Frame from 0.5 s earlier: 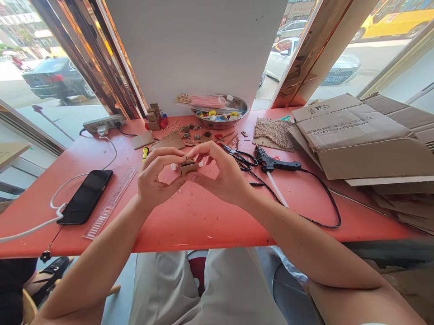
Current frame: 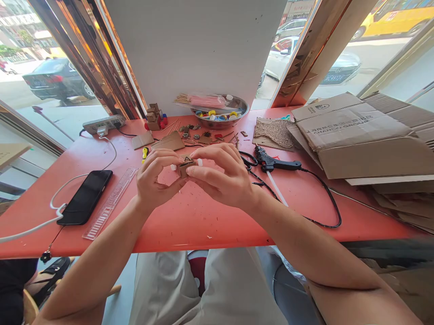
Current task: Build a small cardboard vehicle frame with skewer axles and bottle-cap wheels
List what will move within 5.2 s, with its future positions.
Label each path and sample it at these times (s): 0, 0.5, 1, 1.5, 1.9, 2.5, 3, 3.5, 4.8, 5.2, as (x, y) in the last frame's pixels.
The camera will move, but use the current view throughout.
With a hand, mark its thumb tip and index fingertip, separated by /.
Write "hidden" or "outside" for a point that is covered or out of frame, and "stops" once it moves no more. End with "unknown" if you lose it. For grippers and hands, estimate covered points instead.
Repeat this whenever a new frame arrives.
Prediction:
left hand: (189, 172)/(184, 163) (188, 170)/(186, 167) (181, 168)/(184, 168) (180, 167)/(183, 168) (182, 169)/(183, 170) (183, 171)/(186, 174) (183, 171)/(183, 174) (184, 172)/(184, 173) (187, 175)/(184, 174) (194, 179)/(187, 170)
right hand: (189, 175)/(183, 179) (182, 172)/(194, 174) (180, 171)/(196, 168) (176, 170)/(194, 166) (175, 169)/(192, 170) (177, 172)/(184, 173) (177, 172)/(181, 173) (178, 175)/(180, 170) (185, 170)/(189, 157) (189, 168)/(192, 158)

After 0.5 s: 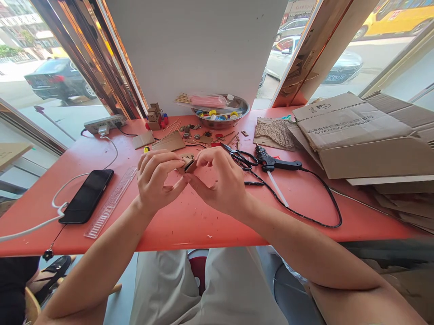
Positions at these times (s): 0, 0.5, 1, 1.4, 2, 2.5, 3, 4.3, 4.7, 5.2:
left hand: (189, 170)/(187, 166) (182, 168)/(185, 168) (181, 166)/(184, 167) (183, 168)/(184, 170) (184, 170)/(187, 173) (184, 171)/(184, 173) (185, 172)/(185, 172) (187, 175)/(185, 173) (195, 178)/(188, 169) (191, 172)/(191, 161)
right hand: (183, 171)/(195, 173) (181, 170)/(197, 168) (177, 169)/(195, 166) (176, 168)/(193, 169) (178, 171)/(185, 173) (178, 171)/(182, 172) (179, 174)/(181, 170) (186, 169)/(190, 156) (190, 168)/(193, 157) (185, 163)/(199, 156)

